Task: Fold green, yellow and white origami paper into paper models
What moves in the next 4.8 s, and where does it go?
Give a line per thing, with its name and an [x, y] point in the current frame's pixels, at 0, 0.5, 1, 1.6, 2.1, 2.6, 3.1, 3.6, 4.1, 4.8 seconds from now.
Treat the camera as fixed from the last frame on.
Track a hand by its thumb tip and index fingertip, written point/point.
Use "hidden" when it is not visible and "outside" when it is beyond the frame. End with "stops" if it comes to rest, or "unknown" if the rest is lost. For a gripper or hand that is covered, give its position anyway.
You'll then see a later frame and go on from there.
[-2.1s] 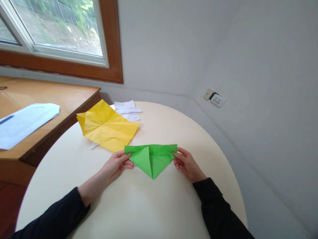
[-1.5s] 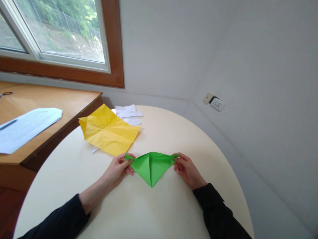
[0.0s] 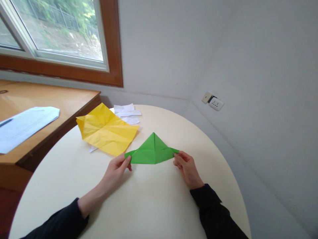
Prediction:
green origami paper: [154, 151] [152, 151] [151, 149] [150, 155] [144, 162] [146, 163] [148, 162] [148, 165] [147, 170] [147, 175]
left hand: [134, 158]/[132, 168] [134, 160]/[135, 160] [134, 160]/[135, 151] [139, 166]/[138, 153] [147, 180]/[149, 172] [143, 178]/[149, 174] [142, 175]/[141, 181] [138, 172]/[143, 166] [138, 172]/[143, 171] [136, 170]/[143, 160]
right hand: [174, 154]/[177, 158] [172, 155]/[171, 153] [172, 155]/[171, 153] [168, 160]/[167, 155] [149, 180]/[136, 172] [151, 179]/[139, 175] [153, 178]/[142, 176] [153, 177]/[142, 176] [153, 172]/[147, 170] [158, 168]/[155, 155]

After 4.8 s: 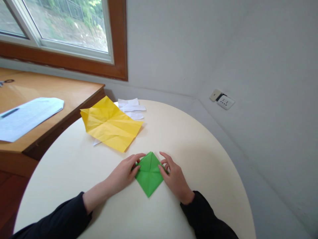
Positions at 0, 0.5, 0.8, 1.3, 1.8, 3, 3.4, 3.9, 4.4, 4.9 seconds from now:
green origami paper: [150, 173] [149, 172] [147, 170] [148, 172] [151, 173] [150, 173] [149, 173] [145, 173] [155, 166] [153, 169]
left hand: [139, 166]/[147, 157] [137, 167]/[147, 163] [133, 168]/[146, 161] [135, 171]/[147, 163] [141, 181]/[147, 167] [140, 169]/[144, 157] [137, 166]/[146, 161] [138, 161]/[143, 159] [141, 165]/[146, 163] [143, 160]/[145, 161]
right hand: [162, 166]/[159, 153] [161, 166]/[155, 166] [152, 181]/[147, 168] [151, 182]/[147, 168] [158, 171]/[151, 163] [157, 171]/[152, 161] [157, 169]/[151, 161] [158, 177]/[150, 167] [164, 168]/[161, 172] [162, 165]/[158, 164]

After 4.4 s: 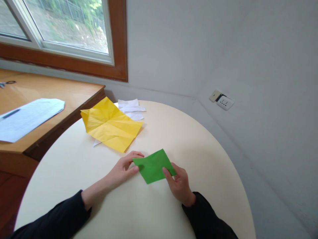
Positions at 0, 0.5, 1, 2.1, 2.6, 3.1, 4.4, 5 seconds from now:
green origami paper: [154, 167] [152, 169] [150, 171] [149, 166] [150, 166] [149, 170] [149, 183] [151, 185]
left hand: [140, 166]/[146, 163] [143, 161]/[145, 162] [139, 158]/[140, 159] [139, 156]/[137, 154] [140, 158]/[141, 154] [141, 164]/[146, 163] [146, 183]/[156, 169] [150, 186]/[154, 178]
right hand: [163, 168]/[160, 172] [161, 165]/[158, 164] [163, 173]/[158, 168] [163, 168]/[159, 161] [164, 163]/[161, 157] [160, 168]/[157, 163] [152, 181]/[149, 172] [152, 179]/[154, 176]

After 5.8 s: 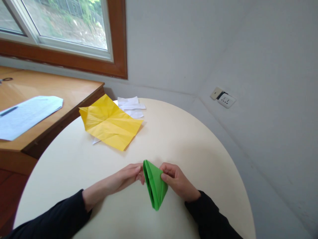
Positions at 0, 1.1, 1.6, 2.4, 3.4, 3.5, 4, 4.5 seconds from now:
green origami paper: [156, 184] [154, 165] [151, 164] [151, 164] [149, 168] [149, 168] [150, 170] [147, 172]
left hand: [143, 167]/[148, 179] [143, 160]/[143, 166] [145, 160]/[141, 164] [144, 160]/[144, 159] [146, 169]/[150, 162] [145, 167]/[148, 167] [144, 171]/[148, 163] [148, 177]/[150, 160]
right hand: [159, 175]/[160, 178] [165, 159]/[167, 166] [161, 161]/[162, 167] [158, 164]/[159, 166] [159, 162]/[158, 171] [159, 161]/[155, 167] [162, 168]/[157, 163] [157, 173]/[149, 167]

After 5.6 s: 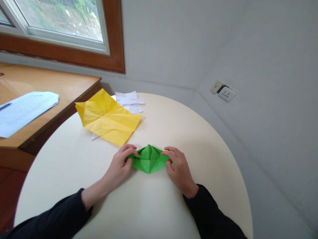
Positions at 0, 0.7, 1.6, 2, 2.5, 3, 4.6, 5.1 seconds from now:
green origami paper: [149, 160] [149, 161] [145, 169] [138, 178] [134, 180] [183, 143] [196, 162] [196, 162]
yellow origami paper: [107, 118] [107, 118] [107, 118] [107, 118] [107, 118] [107, 118] [134, 144] [144, 151]
left hand: [128, 159]/[137, 158] [135, 163]/[145, 158] [134, 163]/[142, 160] [133, 161]/[139, 155] [135, 160]/[137, 155] [129, 157]/[131, 157] [139, 177]/[154, 176] [119, 157]/[126, 150]
right hand: [170, 160]/[161, 155] [161, 158]/[156, 151] [151, 172]/[154, 156] [147, 168]/[147, 163] [148, 177]/[146, 175] [192, 145]/[188, 138] [156, 175]/[172, 155] [174, 173]/[169, 163]

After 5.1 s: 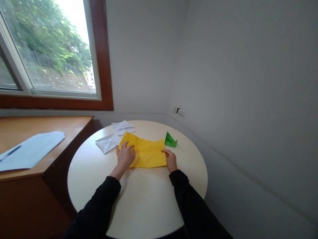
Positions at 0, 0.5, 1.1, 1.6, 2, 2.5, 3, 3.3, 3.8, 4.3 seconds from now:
left hand: [133, 149]/[135, 147] [130, 155]/[131, 152] [131, 151]/[133, 151] [125, 157]/[130, 154] [122, 156]/[131, 147] [133, 154]/[131, 157] [131, 153]/[131, 154] [131, 152]/[131, 155] [130, 153]/[131, 155] [131, 152]/[133, 151]
right hand: [163, 153]/[160, 150] [171, 154]/[168, 145] [154, 164]/[147, 160] [153, 165]/[152, 163] [157, 160]/[156, 157] [158, 156]/[158, 153] [159, 157]/[167, 144] stops

